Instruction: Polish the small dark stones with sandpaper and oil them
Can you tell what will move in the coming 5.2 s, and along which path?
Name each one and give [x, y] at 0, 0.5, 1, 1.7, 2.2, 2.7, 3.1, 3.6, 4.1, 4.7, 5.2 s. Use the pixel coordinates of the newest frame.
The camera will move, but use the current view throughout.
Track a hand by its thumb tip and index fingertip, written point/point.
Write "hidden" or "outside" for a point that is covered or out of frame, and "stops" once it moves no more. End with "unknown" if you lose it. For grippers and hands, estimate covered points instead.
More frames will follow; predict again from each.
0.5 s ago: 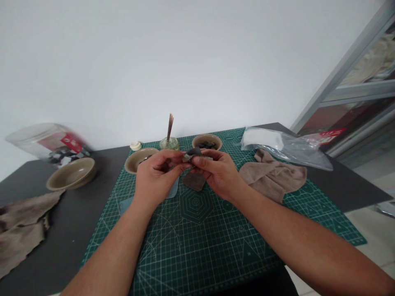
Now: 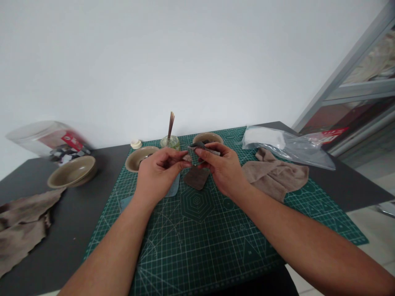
worn grey sandpaper piece: [199, 148] [190, 163] [177, 213] [182, 228] [186, 228] [187, 227] [197, 223] [191, 228] [194, 222] [194, 220] [197, 220]
small dark stone: [188, 159] [172, 161] [152, 164] hidden hidden hidden [206, 212] [197, 223] [201, 217] [201, 211] [206, 210]
left hand: [187, 161]/[185, 155] [182, 165]/[179, 164] [157, 170]/[149, 166] [178, 231]/[184, 234] [182, 234]/[188, 228] [184, 234]/[189, 228] [192, 239]/[196, 224] [186, 234]/[193, 230] [188, 232]/[191, 231] stops
right hand: [195, 152]/[200, 151] [184, 174]/[188, 160] [181, 210]/[181, 207] [187, 233]/[182, 228] [194, 228]/[189, 226] [194, 229]/[190, 227] [205, 219]/[204, 208] [194, 230]/[193, 218] [198, 224]/[193, 221] [201, 221]/[202, 223] [208, 220]/[208, 221]

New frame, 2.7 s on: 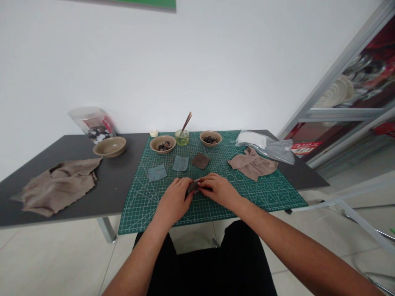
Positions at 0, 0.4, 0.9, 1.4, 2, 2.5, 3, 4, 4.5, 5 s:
worn grey sandpaper piece: [193, 187] [200, 185] [196, 187] [198, 185] [198, 184] [200, 184] [200, 184] [191, 186] [192, 186] [202, 182]
small dark stone: hidden [207, 176] [200, 184] [202, 184] [202, 180] [206, 179] [207, 179] hidden hidden hidden
left hand: [191, 190]/[194, 187] [196, 193]/[199, 186] [193, 189]/[197, 189] [194, 189]/[195, 191] [194, 189]/[194, 190] [195, 190]/[194, 190] [195, 191]/[198, 187] [186, 192]/[192, 180] [186, 192]/[194, 181] [191, 189]/[199, 181]
right hand: [197, 189]/[195, 189] [206, 179]/[206, 175] [198, 188]/[198, 182] [200, 187]/[197, 186] [202, 186]/[202, 188] [206, 185]/[206, 187] [207, 183]/[206, 183] [195, 186]/[194, 186] [196, 184]/[195, 185] [195, 188]/[195, 172]

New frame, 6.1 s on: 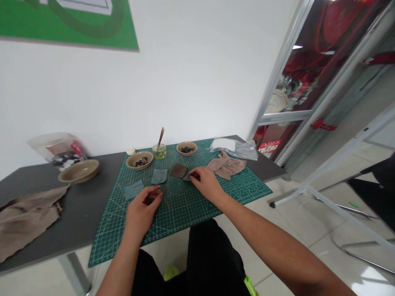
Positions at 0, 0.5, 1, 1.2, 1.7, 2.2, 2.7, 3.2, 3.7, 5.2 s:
worn grey sandpaper piece: [188, 177] [200, 158] [200, 164] stops
brown sandpaper piece with grey backing: [179, 171] [179, 171] [176, 172] [176, 171] [173, 155] [166, 158] [163, 154] [165, 157] stops
small dark stone: [159, 192] [161, 193] [162, 195] [159, 190] [159, 178] [159, 168] [160, 160] [160, 161] hidden hidden
right hand: [193, 177]/[189, 176] [202, 159]/[197, 159] [174, 178]/[176, 169] [178, 176]/[179, 174] [172, 152]/[169, 155] [165, 161]/[162, 159] [159, 158]/[163, 155] [161, 157]/[163, 157] [161, 158]/[166, 157] [161, 160]/[160, 160]

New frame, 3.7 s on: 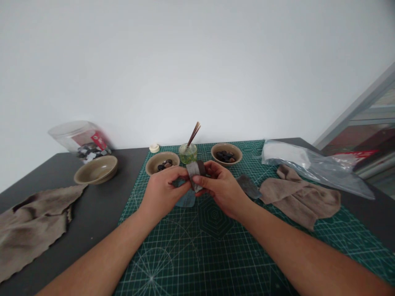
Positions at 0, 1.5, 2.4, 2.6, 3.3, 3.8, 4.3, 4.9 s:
brown sandpaper piece with grey backing: [196, 173] [199, 178] [202, 170] [202, 170] [201, 168] [208, 161] [206, 167] [205, 168]
left hand: [189, 179]/[193, 178] [191, 185]/[195, 186] [189, 182]/[191, 177] [187, 181]/[189, 176] [192, 183]/[190, 185] [191, 179]/[187, 177] [195, 180]/[196, 173] [191, 179]/[192, 177]
right hand: [195, 177]/[201, 171] [197, 186]/[193, 180] [200, 174]/[195, 175] [198, 175]/[195, 172] [199, 174]/[195, 175] [205, 164]/[201, 163] [200, 174]/[199, 167] [199, 175]/[196, 170]

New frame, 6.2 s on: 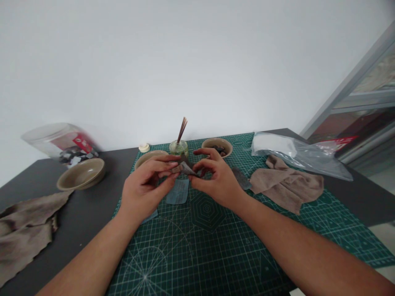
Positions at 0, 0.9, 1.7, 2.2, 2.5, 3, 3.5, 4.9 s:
brown sandpaper piece with grey backing: [190, 170] [209, 225] [212, 220] [209, 218] [209, 218] [207, 221] [208, 219] [204, 219]
small dark stone: [177, 169] hidden [215, 211] [215, 219] [214, 218] [208, 213] [213, 213] [206, 213]
left hand: [177, 176]/[176, 170] [203, 210]/[202, 213] [203, 225]/[211, 215] [204, 227]/[211, 211] [202, 225]/[210, 212] [205, 226]/[208, 210] [205, 229]/[208, 207] [206, 230]/[206, 208]
right hand: [190, 179]/[193, 176] [209, 219]/[207, 206] [222, 222]/[211, 216] [214, 229]/[212, 227] [213, 226]/[210, 224] [212, 223]/[211, 222] [214, 224]/[210, 220] [210, 226]/[208, 224]

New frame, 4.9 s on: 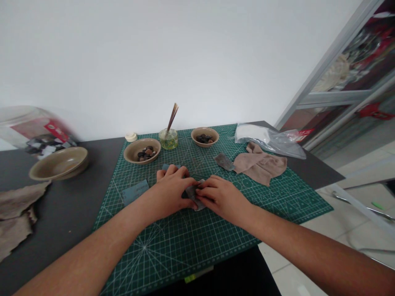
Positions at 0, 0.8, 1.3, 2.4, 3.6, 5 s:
brown sandpaper piece with grey backing: [196, 197] [199, 196] [197, 197] [199, 198] [220, 174] [218, 161]
small dark stone: [197, 191] [207, 191] [200, 187] [203, 186] [172, 156] [155, 138]
left hand: [198, 205]/[197, 188] [198, 206]/[199, 186] [198, 205]/[199, 188] [193, 192]/[200, 187] [172, 159]/[173, 156] [155, 143]/[156, 134]
right hand: [201, 201]/[199, 199] [205, 198]/[203, 197] [202, 199]/[200, 197] [205, 193]/[199, 187] [211, 180]/[217, 162] [170, 188]/[168, 173]

